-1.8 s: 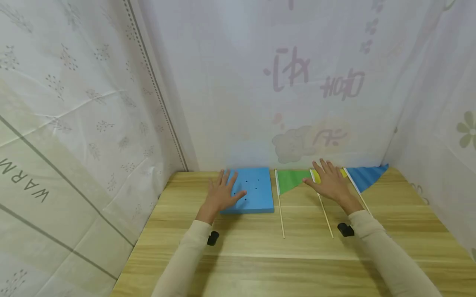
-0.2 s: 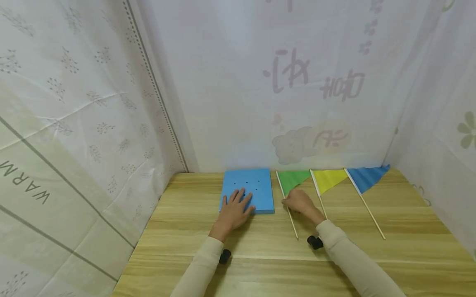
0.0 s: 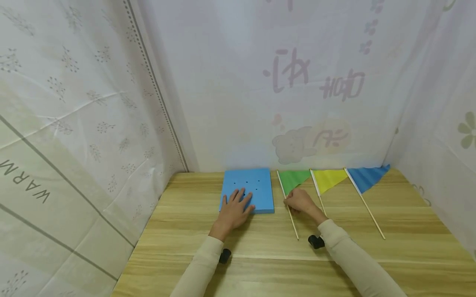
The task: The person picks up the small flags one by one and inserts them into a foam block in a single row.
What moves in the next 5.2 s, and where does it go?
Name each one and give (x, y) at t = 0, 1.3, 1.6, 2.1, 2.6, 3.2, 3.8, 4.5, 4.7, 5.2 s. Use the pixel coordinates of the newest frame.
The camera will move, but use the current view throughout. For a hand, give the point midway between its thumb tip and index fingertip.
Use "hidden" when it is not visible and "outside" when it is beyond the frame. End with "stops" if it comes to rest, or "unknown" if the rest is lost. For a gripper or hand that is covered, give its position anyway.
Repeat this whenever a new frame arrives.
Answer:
green pennant flag on a stick: (288, 186) (283, 173) (282, 166) (282, 156) (278, 146) (266, 139) (255, 137) (239, 137) (236, 138) (232, 141)
right hand: (283, 206) (279, 193) (278, 188) (278, 179) (272, 168) (260, 162) (248, 158) (233, 157) (231, 157) (226, 159)

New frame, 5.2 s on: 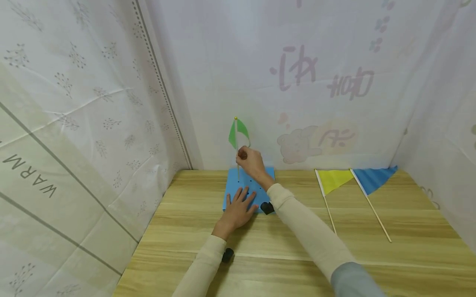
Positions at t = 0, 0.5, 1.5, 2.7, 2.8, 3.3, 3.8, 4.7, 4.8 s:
right hand: (231, 157) (228, 160) (230, 161) (230, 162) (232, 162) (251, 163) (283, 170) (324, 203) (324, 208)

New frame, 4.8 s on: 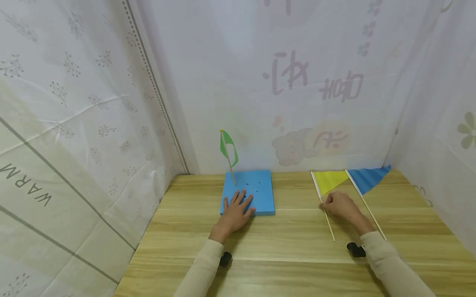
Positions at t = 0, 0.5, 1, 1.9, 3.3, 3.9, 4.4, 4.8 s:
yellow pennant flag on a stick: (322, 185) (322, 184) (323, 184) (322, 174) (311, 153) (304, 148) (297, 145) (289, 140)
right hand: (320, 209) (322, 211) (323, 211) (320, 201) (306, 182) (298, 176) (292, 173) (284, 169)

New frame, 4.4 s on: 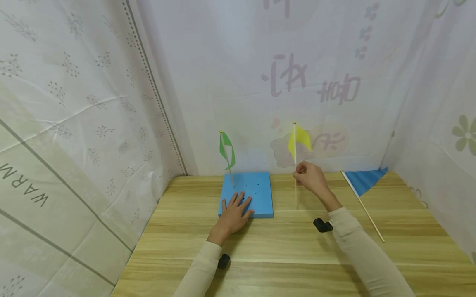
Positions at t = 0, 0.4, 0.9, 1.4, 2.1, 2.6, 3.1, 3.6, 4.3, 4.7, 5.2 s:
yellow pennant flag on a stick: (295, 146) (287, 142) (273, 137) (261, 135) (250, 135) (244, 138) (243, 142) (242, 147) stops
right hand: (290, 174) (282, 170) (267, 166) (256, 164) (246, 162) (241, 162) (239, 164) (239, 168) (240, 169) (251, 167) (272, 167)

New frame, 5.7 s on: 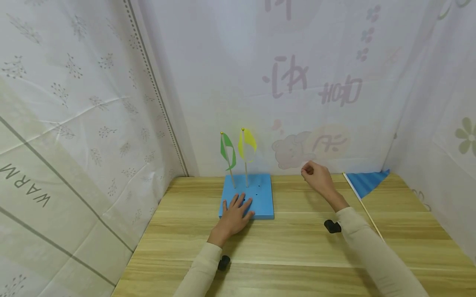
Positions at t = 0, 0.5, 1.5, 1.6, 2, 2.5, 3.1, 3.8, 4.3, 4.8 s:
blue pennant flag on a stick: (361, 188) (361, 188) (361, 188) (362, 187) (361, 187) (359, 188) (361, 188) (353, 178) (347, 166) (341, 155)
right hand: (297, 171) (321, 176) (358, 200) (359, 203) (361, 210) (359, 213) (361, 213) (351, 204) (344, 196) (335, 187)

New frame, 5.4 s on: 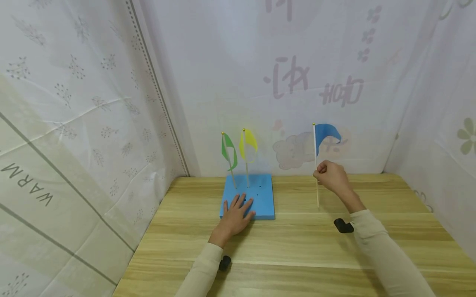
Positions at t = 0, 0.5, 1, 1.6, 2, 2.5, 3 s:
blue pennant flag on a stick: (318, 144) (297, 141) (278, 138) (264, 140) (263, 144) (260, 148) (261, 148)
right hand: (312, 173) (290, 168) (270, 163) (256, 161) (255, 164) (252, 168) (252, 169)

